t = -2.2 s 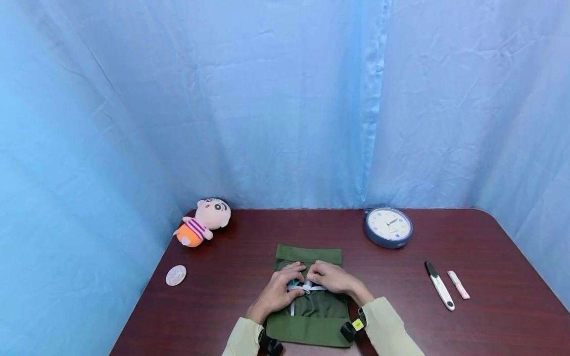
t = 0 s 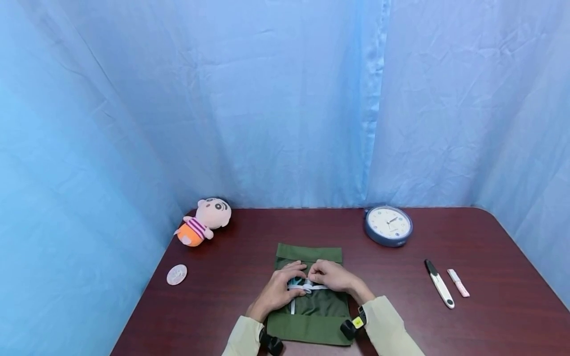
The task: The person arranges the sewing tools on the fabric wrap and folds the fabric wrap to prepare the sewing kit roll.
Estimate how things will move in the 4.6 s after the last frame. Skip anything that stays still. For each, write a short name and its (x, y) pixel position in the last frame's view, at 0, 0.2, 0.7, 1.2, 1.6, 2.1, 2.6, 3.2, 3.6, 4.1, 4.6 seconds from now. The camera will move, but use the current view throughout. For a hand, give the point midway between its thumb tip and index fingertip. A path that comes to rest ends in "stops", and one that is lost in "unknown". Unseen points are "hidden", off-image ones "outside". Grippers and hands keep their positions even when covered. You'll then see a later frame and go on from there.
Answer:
right hand: (314, 277) (314, 277) (314, 278) (314, 278) (313, 277) (313, 279) (311, 278) (312, 279) (317, 273) (348, 259) (382, 255)

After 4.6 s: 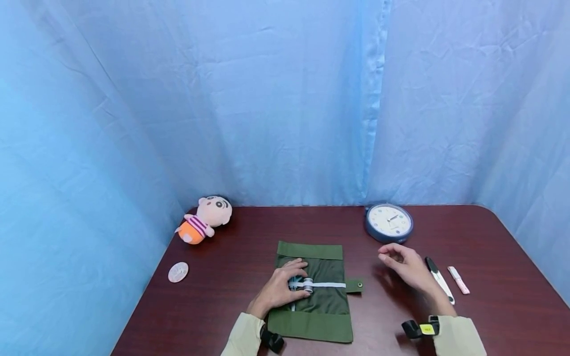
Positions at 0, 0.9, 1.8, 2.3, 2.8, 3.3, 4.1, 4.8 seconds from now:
right hand: (382, 253) (422, 268) (451, 282) (451, 288) (447, 292) (447, 291) (457, 287) (458, 286)

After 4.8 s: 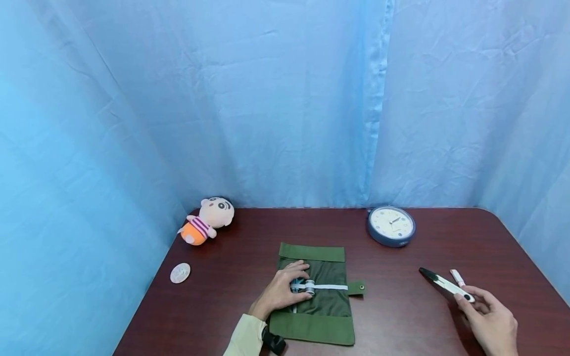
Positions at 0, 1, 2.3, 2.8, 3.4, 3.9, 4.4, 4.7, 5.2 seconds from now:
white thread snips with black tip: (447, 285) (452, 277) (451, 270) (451, 269) (438, 260) (420, 253) (395, 251) (382, 251) (362, 251)
right hand: (461, 289) (466, 271) (467, 260) (466, 256) (454, 246) (433, 238) (408, 235) (395, 234) (373, 235)

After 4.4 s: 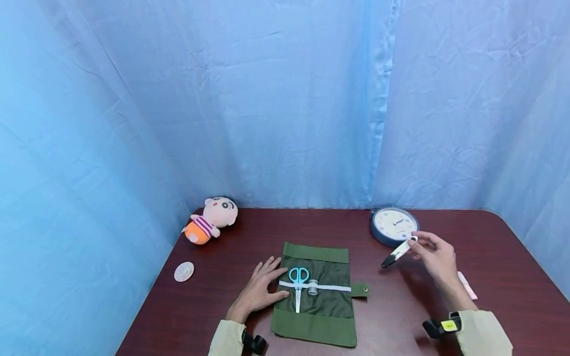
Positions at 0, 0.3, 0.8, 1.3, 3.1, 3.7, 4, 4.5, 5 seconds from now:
white thread snips with black tip: (399, 252) (386, 252) (366, 252) (349, 258) (328, 274) (325, 280) (324, 284) (324, 289) (324, 290)
right hand: (412, 236) (399, 235) (377, 236) (359, 241) (333, 254) (328, 260) (326, 265) stops

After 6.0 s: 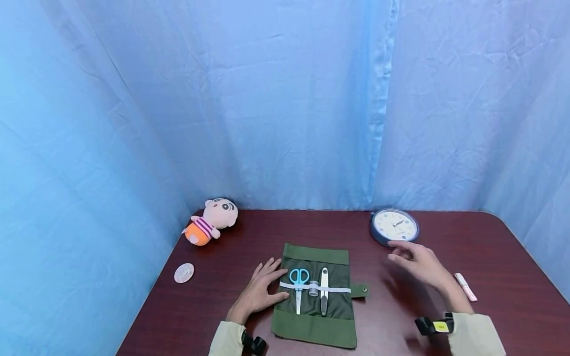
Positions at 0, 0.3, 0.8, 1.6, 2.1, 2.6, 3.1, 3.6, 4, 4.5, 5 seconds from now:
pink and white seam ripper: (466, 287) (466, 287) (466, 287) (466, 287) (463, 284) (462, 283) (464, 281) (466, 278) (465, 278) (465, 276) (455, 272)
right hand: (390, 249) (420, 249) (458, 257) (461, 271) (460, 275) (455, 273) (459, 266) (464, 265) (463, 266) (459, 266) (450, 261)

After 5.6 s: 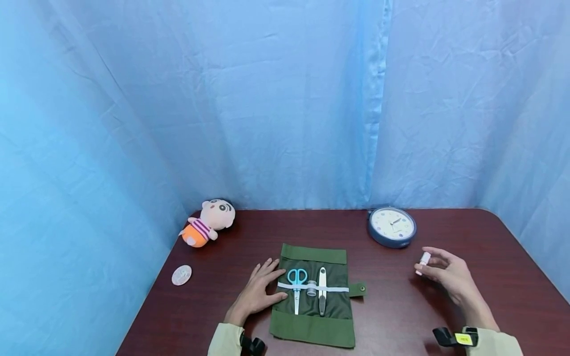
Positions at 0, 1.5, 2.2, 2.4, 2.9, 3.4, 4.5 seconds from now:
pink and white seam ripper: (423, 263) (367, 256) (351, 261) (346, 264) (344, 268) (341, 265) (338, 275)
left hand: (292, 280) (291, 269) (331, 277) (338, 281) (340, 286) stops
right hand: (421, 255) (366, 248) (351, 254) (346, 257) (344, 261) (343, 257) (340, 268)

